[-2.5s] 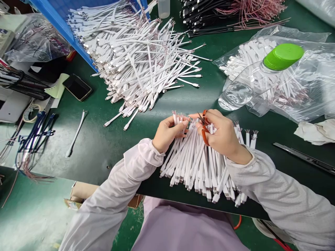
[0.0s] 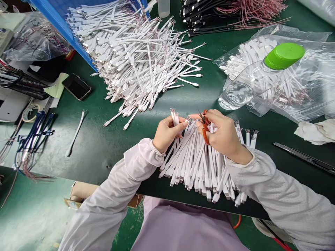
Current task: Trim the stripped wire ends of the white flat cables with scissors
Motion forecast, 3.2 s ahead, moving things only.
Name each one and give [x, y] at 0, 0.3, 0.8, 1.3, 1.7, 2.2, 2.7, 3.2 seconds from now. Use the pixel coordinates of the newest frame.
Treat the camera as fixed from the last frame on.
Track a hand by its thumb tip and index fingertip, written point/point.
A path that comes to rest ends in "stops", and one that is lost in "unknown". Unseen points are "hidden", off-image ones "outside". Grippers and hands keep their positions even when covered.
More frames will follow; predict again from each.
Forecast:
orange-handled scissors: [205, 124] [205, 124] [204, 124] [207, 122] [205, 122] [209, 121] [200, 119] [201, 120]
right hand: [199, 125]/[194, 126] [200, 126]/[198, 130] [199, 125]/[200, 131] [201, 123]/[196, 121] [200, 122]/[191, 113] [203, 121]/[194, 112] [207, 120]/[202, 119] [208, 119]/[203, 119]

